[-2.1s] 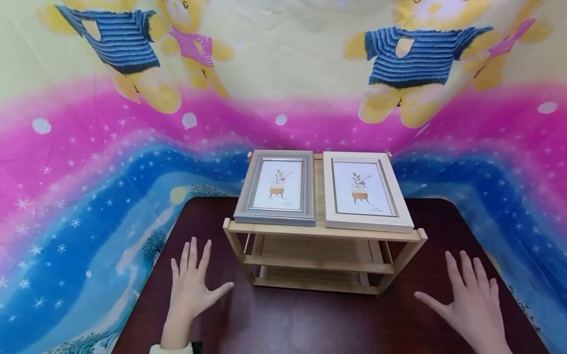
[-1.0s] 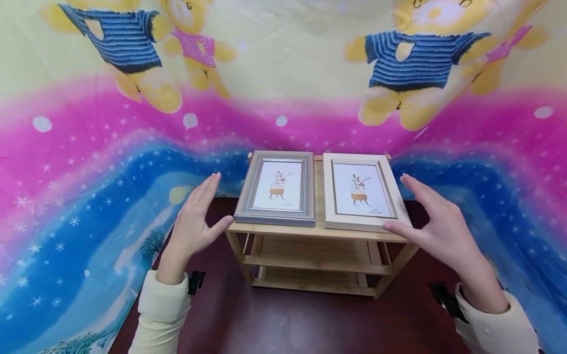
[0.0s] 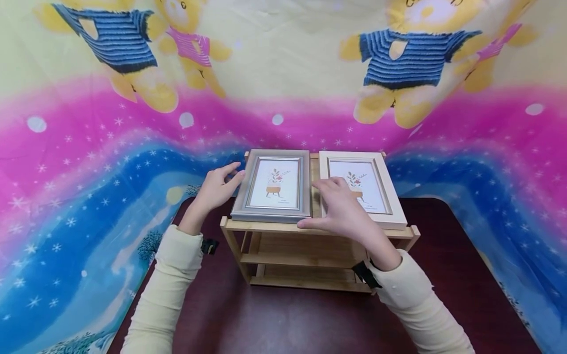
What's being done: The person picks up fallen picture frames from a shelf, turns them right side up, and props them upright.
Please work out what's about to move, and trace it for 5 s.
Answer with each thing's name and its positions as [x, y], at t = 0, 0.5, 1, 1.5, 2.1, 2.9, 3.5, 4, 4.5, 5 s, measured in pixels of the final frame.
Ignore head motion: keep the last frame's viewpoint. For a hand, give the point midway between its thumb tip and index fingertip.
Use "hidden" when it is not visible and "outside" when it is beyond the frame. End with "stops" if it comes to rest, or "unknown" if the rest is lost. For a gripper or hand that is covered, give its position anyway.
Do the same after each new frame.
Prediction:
gray picture frame: [275, 184] [275, 184] [274, 179] [273, 171] [270, 165] [272, 162] [272, 163] [272, 160] stops
left hand: [245, 168] [251, 173] [246, 168] [244, 161] [236, 160] [234, 164] [233, 167] [237, 170] [238, 170] [243, 174]
right hand: [308, 204] [307, 206] [306, 202] [308, 193] [311, 180] [316, 166] [311, 155] [310, 140] [314, 116] [295, 117]

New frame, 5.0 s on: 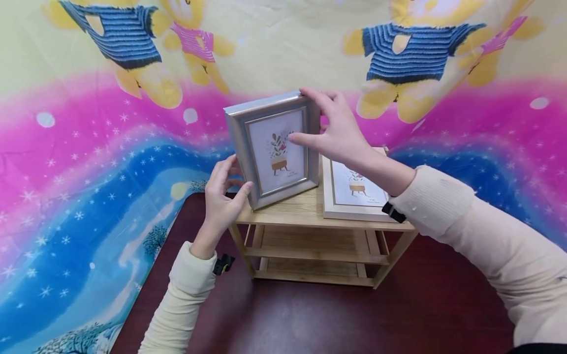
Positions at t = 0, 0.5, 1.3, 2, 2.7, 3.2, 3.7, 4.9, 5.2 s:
left hand: [247, 169] [256, 172] [262, 175] [269, 177] [275, 185] [282, 177] [264, 175] [254, 171] [253, 171]
right hand: [298, 112] [290, 112] [279, 116] [277, 116] [282, 119] [286, 122] [282, 121] [260, 122] [256, 124]

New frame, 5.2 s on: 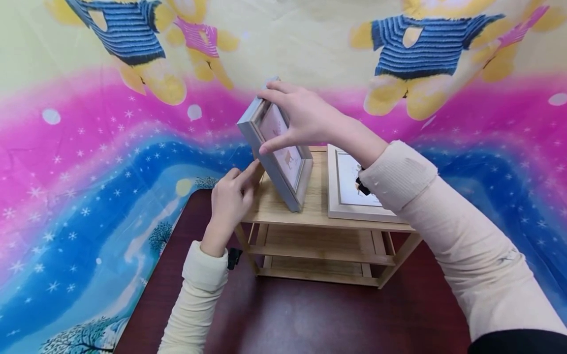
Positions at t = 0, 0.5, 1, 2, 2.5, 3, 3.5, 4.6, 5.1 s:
left hand: [257, 170] [270, 175] [276, 170] [272, 170] [264, 167] [253, 165] [250, 163] [240, 163] [238, 165]
right hand: [260, 121] [259, 120] [263, 114] [287, 92] [297, 90] [302, 89] [308, 90] [315, 100] [317, 107]

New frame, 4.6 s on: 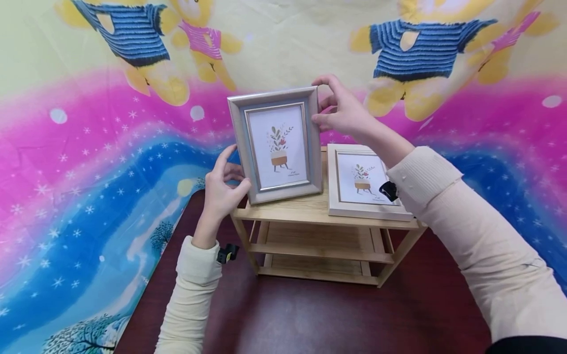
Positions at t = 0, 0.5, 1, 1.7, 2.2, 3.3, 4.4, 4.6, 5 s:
left hand: [243, 162] [241, 163] [237, 164] [234, 167] [233, 179] [321, 207] [355, 195] stops
right hand: [316, 101] [317, 107] [316, 112] [323, 112] [358, 140] [406, 179] [406, 158] [405, 157] [396, 169]

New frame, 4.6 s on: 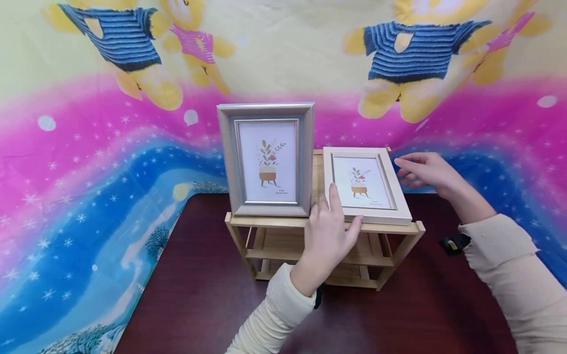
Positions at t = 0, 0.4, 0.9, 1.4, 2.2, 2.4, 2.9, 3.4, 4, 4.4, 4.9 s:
cream picture frame: [362, 183] [363, 183] [365, 180] [369, 173] [373, 166] [374, 164] [377, 159] [380, 158] [379, 155] stops
left hand: [351, 200] [348, 202] [350, 204] [349, 203] [349, 200] [349, 199] [344, 194] [344, 191] [342, 192] [343, 195] [345, 198]
right hand: [401, 159] [392, 171] [395, 168] [403, 159] [411, 152] [413, 150] [417, 146] [422, 146] [420, 141] [418, 139] [417, 135]

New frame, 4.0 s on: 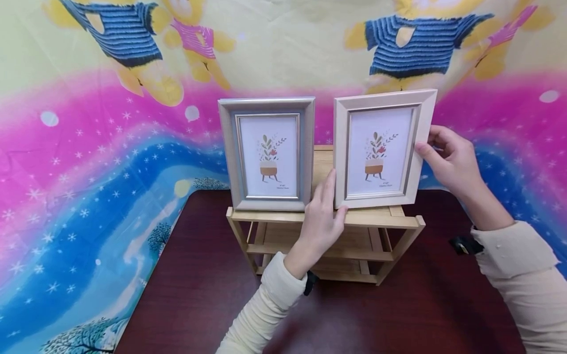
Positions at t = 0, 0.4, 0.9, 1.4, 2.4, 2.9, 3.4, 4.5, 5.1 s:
left hand: [343, 187] [343, 190] [345, 193] [345, 189] [353, 194] [355, 195] [356, 195] [372, 193] [373, 194]
right hand: [421, 136] [419, 134] [418, 130] [413, 128] [407, 124] [425, 102] [408, 102] [396, 102] [392, 97]

